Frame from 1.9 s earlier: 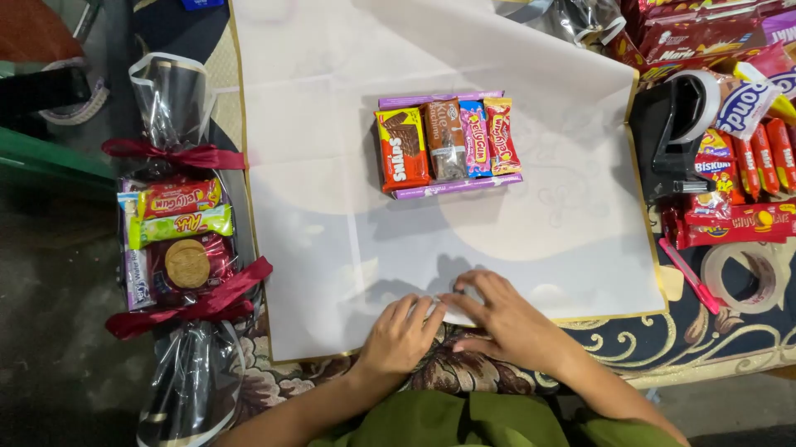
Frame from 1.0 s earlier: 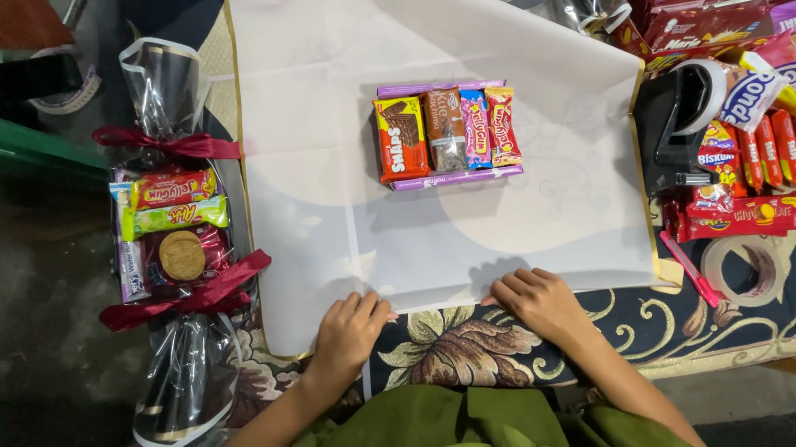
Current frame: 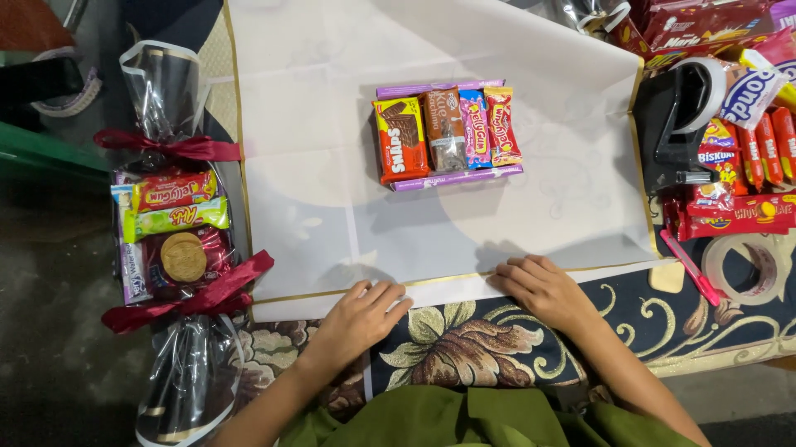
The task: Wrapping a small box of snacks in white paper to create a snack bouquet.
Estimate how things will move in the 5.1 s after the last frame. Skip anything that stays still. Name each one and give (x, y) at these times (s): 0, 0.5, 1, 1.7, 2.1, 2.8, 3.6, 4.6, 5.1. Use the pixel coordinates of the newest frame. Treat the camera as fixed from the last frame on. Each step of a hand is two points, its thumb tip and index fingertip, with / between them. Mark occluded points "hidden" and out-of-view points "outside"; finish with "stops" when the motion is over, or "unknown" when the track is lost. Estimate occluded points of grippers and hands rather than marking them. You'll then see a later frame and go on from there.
purple box bundle of colorful snacks: (448, 134) (448, 134) (448, 134) (448, 134) (448, 134) (449, 156) stops
left hand: (401, 314)/(404, 304) (393, 290)/(385, 296) (377, 277)/(349, 277) (368, 272)/(347, 239) (397, 288)/(389, 269) (381, 278)/(357, 285) (364, 293)/(332, 293) (298, 299)/(325, 237) (396, 262)/(368, 259)
right hand: (499, 285)/(498, 283) (498, 284)/(503, 279) (500, 254)/(524, 252) (496, 241)/(506, 234) (486, 276)/(496, 252) (510, 259)/(514, 256) (508, 250)/(520, 253) (511, 237)/(500, 240) (488, 247)/(501, 239)

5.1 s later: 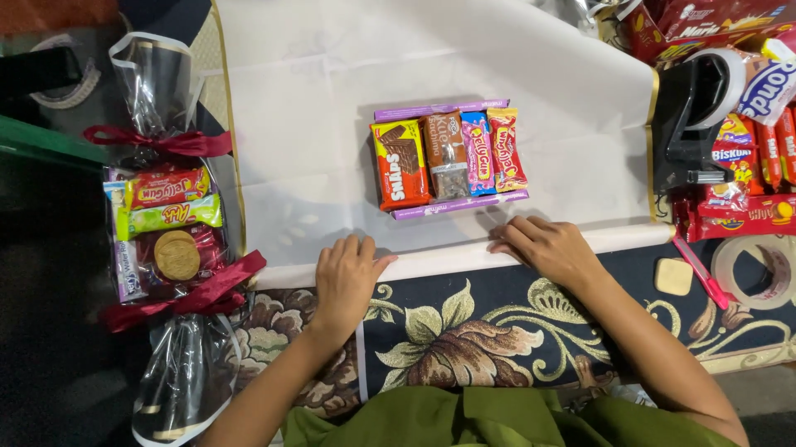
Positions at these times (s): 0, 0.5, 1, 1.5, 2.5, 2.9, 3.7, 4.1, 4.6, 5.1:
purple box bundle of colorful snacks: (449, 158) (449, 158) (449, 158) (449, 158) (459, 177) (455, 185) (453, 178) stops
left hand: (397, 260)/(369, 256) (402, 265)/(393, 261) (400, 253)/(378, 249) (395, 237)/(388, 234) (369, 258)/(367, 250) (348, 256)/(337, 265) (368, 250)/(358, 249) (391, 243)/(400, 231) (397, 240)/(394, 230) (398, 243)/(389, 238)
right hand: (492, 246)/(506, 237) (494, 271)/(507, 250) (506, 228)/(511, 222) (500, 232)/(513, 219) (532, 229)/(532, 232) (529, 232)/(529, 237) (522, 228)/(524, 228) stops

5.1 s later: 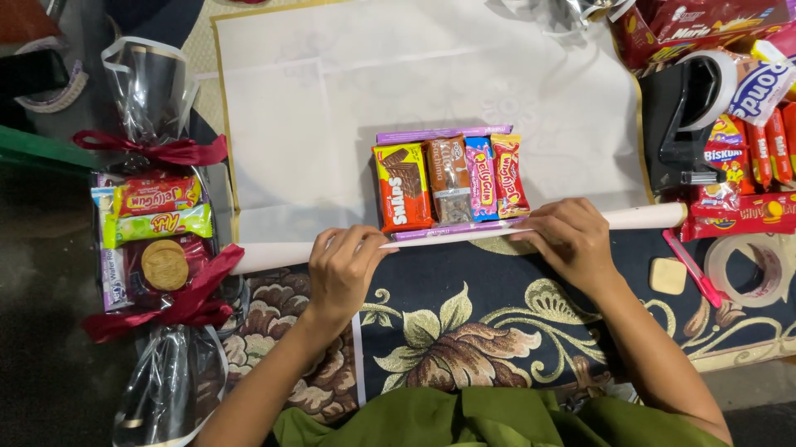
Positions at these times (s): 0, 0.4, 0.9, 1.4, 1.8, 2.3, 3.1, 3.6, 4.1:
left hand: (393, 248)/(384, 243) (391, 248)/(379, 240) (336, 256)/(334, 250) (430, 239)/(429, 237) (432, 238)/(426, 243) (436, 229)/(433, 234) (444, 236)/(433, 235) (462, 235)/(457, 226) (462, 222)/(457, 223)
right hand: (514, 234)/(521, 228) (510, 226)/(514, 227) (510, 225)/(511, 229) (509, 228)/(512, 229) (490, 241)/(498, 227) (480, 227)/(483, 227) (475, 239)/(482, 227) (476, 228)/(488, 232) (492, 223)/(502, 216)

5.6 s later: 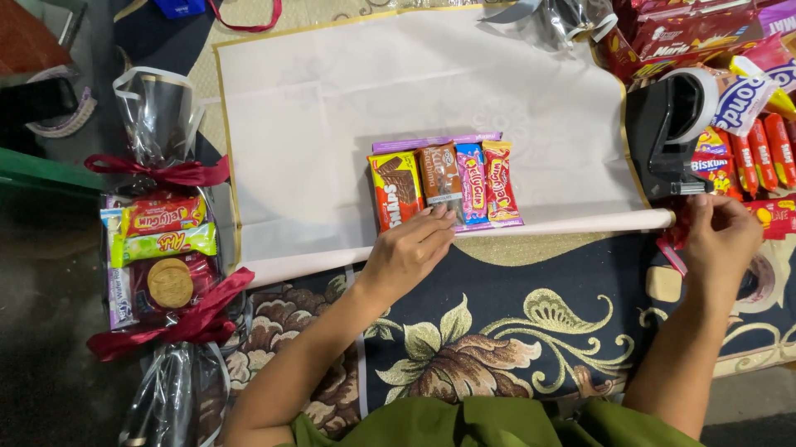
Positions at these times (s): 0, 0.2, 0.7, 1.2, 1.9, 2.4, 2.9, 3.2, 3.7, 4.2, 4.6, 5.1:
left hand: (449, 238)/(456, 229) (448, 239)/(455, 228) (450, 237)/(449, 211) (444, 236)/(452, 214) (452, 235)/(453, 214) (450, 235)/(453, 207) (449, 235)/(451, 223) (448, 233)/(453, 222) (444, 236)/(451, 223) (446, 236)/(450, 225) (446, 235)/(452, 225) (452, 278)/(435, 254)
right hand: (702, 192)/(690, 205) (702, 196)/(690, 202) (702, 205)/(691, 204) (693, 206)/(686, 204) (485, 238)/(488, 226) (459, 237)/(506, 168) (456, 243)/(498, 174) (462, 246)/(499, 188) (455, 245)/(499, 195) (449, 244)/(499, 186) (454, 240)/(509, 183) (478, 218)/(473, 180)

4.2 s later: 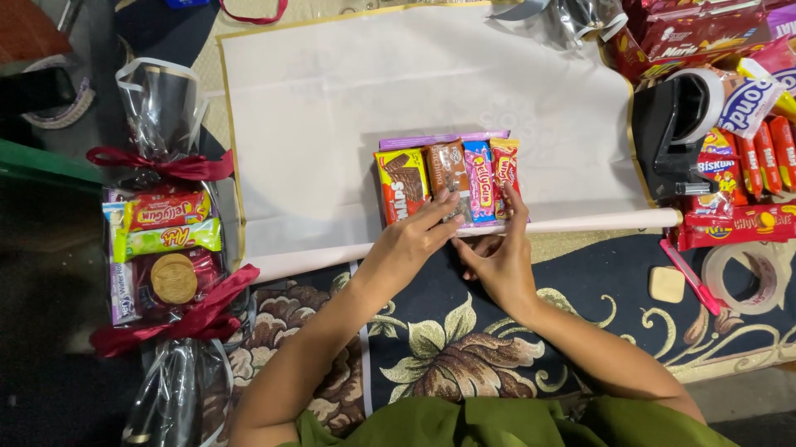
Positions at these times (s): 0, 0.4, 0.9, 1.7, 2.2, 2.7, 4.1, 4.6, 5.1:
white wrapping paper with gold border: (435, 137) (436, 136) (434, 137) (436, 161) (497, 190) (491, 185) (467, 200) (463, 183) (495, 197)
purple box bundle of colorful snacks: (449, 184) (448, 183) (449, 189) (462, 210) (452, 214) (439, 206) (469, 153) (468, 141) (457, 128)
left hand: (454, 235)/(458, 223) (454, 234)/(460, 223) (461, 277)/(444, 252) (452, 270)/(412, 243) (428, 233)/(379, 191) (414, 246)/(398, 218) (440, 126)/(442, 97) (450, 103)/(454, 75) (419, 87)/(431, 42)
right hand: (457, 243)/(508, 185) (462, 239)/(518, 182) (489, 217)/(484, 178) (465, 169)/(470, 166) (479, 172)/(486, 182) (573, 122)/(603, 125) (511, 233)/(497, 198) (507, 227)/(497, 211) (448, 324)/(429, 318)

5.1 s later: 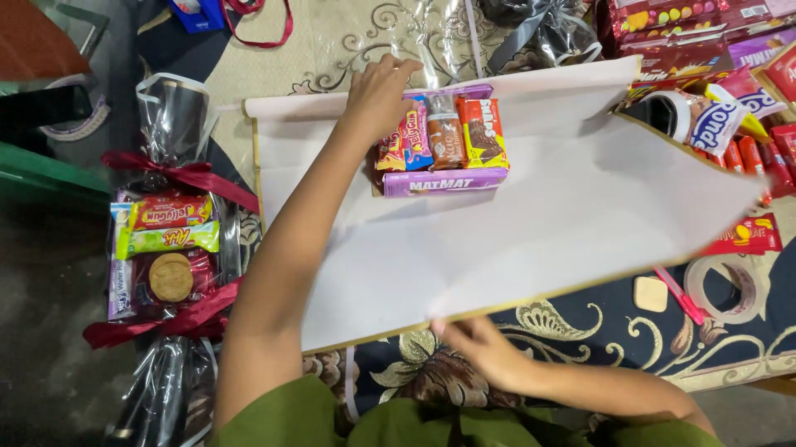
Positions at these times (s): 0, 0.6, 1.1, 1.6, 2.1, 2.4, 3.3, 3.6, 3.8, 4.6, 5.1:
white wrapping paper with gold border: (479, 205) (465, 211) (434, 219) stops
purple box bundle of colorful snacks: (442, 139) (413, 148) stops
left hand: (410, 104)/(420, 65) (388, 262)/(357, 208) (339, 278)/(307, 229) (353, 260)/(325, 231) (380, 225)/(334, 184) (380, 227)/(325, 181) (379, 226)/(329, 183) (372, 226)/(336, 180) (354, 195)/(327, 162) (333, 177)/(294, 145) (353, 163)/(271, 126)
right hand: (432, 321)/(415, 319) (543, 250)/(559, 209) (512, 257)/(530, 223) (523, 214)/(533, 192) (479, 206)/(484, 180) (475, 210)/(480, 185) (479, 207)/(481, 188) (489, 202)/(484, 192) (507, 170)/(500, 156) (499, 150)/(542, 105) (486, 149)/(553, 94)

